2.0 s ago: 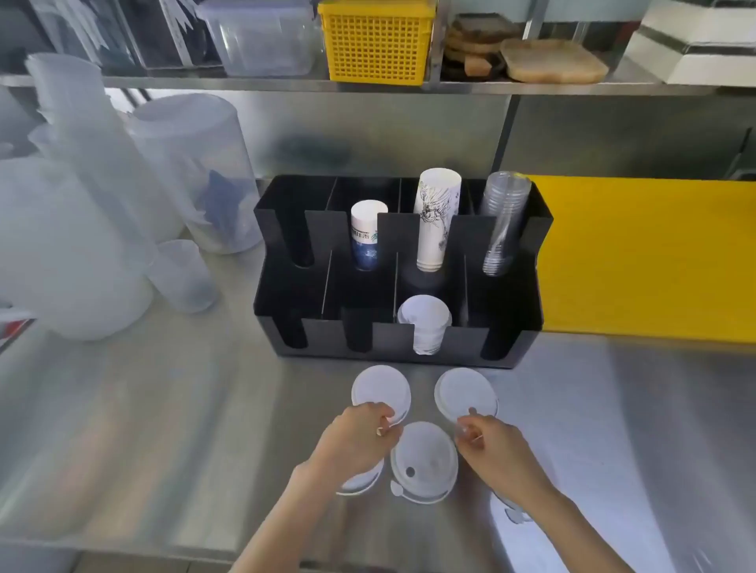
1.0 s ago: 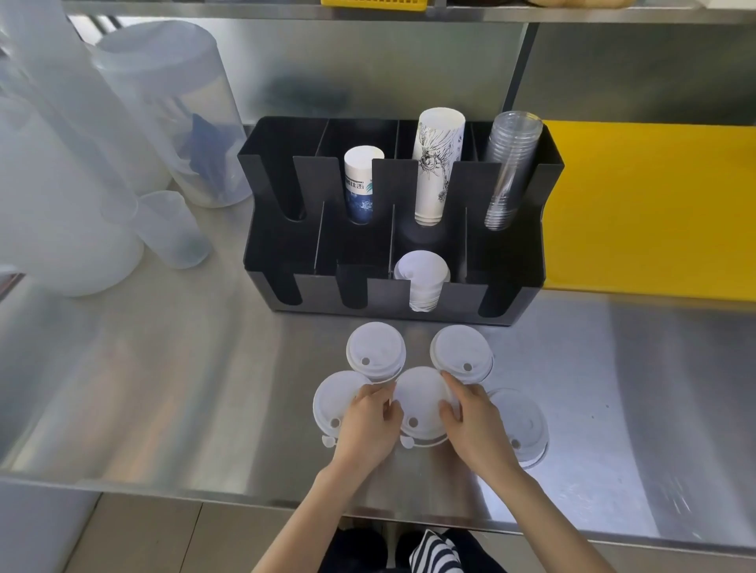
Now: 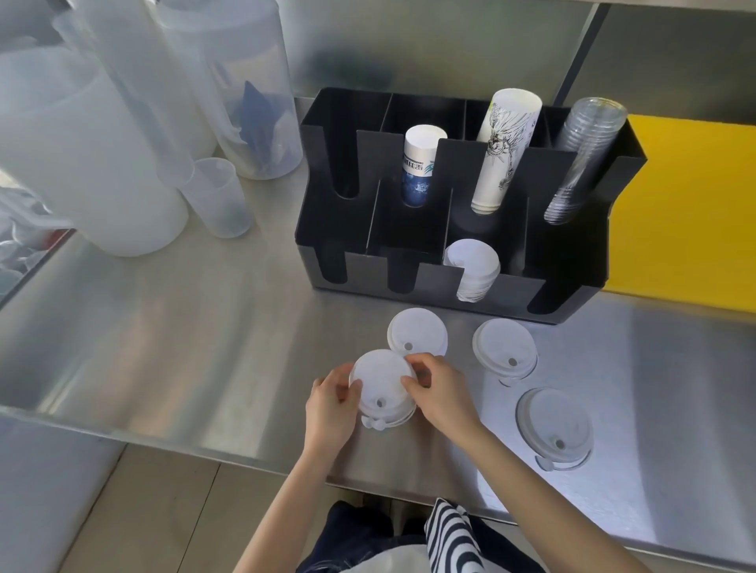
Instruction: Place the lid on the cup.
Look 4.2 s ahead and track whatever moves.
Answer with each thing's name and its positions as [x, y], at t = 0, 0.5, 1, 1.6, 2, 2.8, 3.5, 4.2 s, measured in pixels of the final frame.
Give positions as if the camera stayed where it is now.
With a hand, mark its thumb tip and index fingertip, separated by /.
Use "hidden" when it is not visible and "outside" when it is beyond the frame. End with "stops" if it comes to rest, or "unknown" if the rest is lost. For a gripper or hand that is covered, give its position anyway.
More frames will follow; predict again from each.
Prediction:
white plastic cup lid: [383, 384] [381, 382] [379, 384] [404, 374] [404, 374] [404, 374] hidden hidden
white plastic cup lid: [417, 333] [417, 333] [417, 333] [416, 336] [421, 320] [425, 308] [412, 361] [414, 370]
left hand: [357, 381]/[359, 366] [352, 377]/[358, 360] [358, 370]/[362, 354] [396, 328]/[393, 326] [390, 327]/[396, 301] [394, 330]/[399, 286] [382, 359]/[383, 343] [385, 373]/[382, 360]
right hand: [405, 376]/[405, 359] [396, 382]/[406, 366] [404, 373]/[415, 361] [432, 343]/[439, 344] [443, 334]/[447, 312] [446, 326]/[455, 300] [439, 363]/[437, 353] [441, 367]/[436, 354]

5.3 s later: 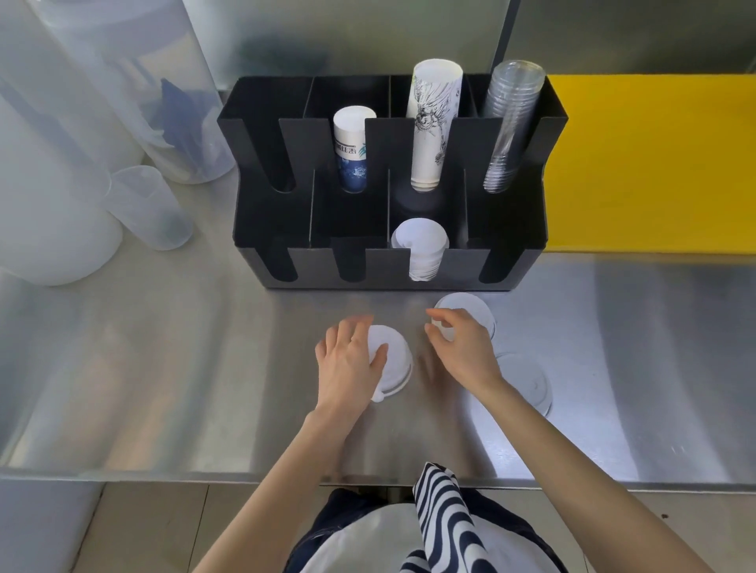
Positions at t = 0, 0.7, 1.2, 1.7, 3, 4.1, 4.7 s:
white plastic cup lid: [468, 317] [468, 317] [434, 316] [383, 351] [388, 360] stops
white plastic cup lid: [521, 384] [521, 384] [521, 384] [521, 384] [521, 384] [522, 382] [423, 358]
left hand: [382, 338]/[370, 307] [460, 332]/[445, 289] [418, 326]/[403, 293] [353, 348]/[358, 328] [395, 342]/[391, 306] [509, 397]/[495, 348] [392, 348]/[392, 332]
right hand: [433, 321]/[431, 306] [477, 320]/[482, 298] [460, 310]/[456, 296] [409, 353]/[408, 334] [438, 348]/[445, 320] [542, 391]/[545, 366] [456, 357]/[448, 338]

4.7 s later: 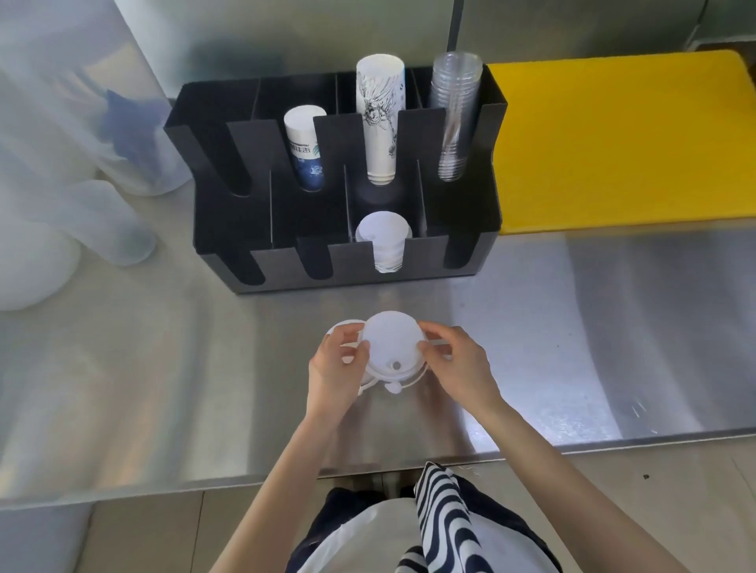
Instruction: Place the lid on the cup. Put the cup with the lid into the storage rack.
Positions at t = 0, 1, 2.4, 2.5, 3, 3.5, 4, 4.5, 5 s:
white plastic cup lid: [392, 345] [350, 351] [352, 341] [355, 338] [369, 271] [370, 204] [384, 197] [385, 209] [386, 216]
left hand: [361, 339]/[361, 323] [333, 356]/[329, 332] [340, 348]/[327, 315] [342, 345]/[328, 311] [365, 303]/[339, 248] [367, 236]/[345, 185] [380, 223]/[365, 174] [380, 228]/[369, 186] [376, 235]/[367, 202]
right hand: [424, 341]/[415, 324] [373, 349]/[380, 324] [366, 372]/[363, 385] [368, 368]/[364, 379] [378, 311]/[374, 321] [378, 247]/[372, 251] [384, 239]/[379, 242] [385, 248]/[384, 253] [386, 254]/[383, 262]

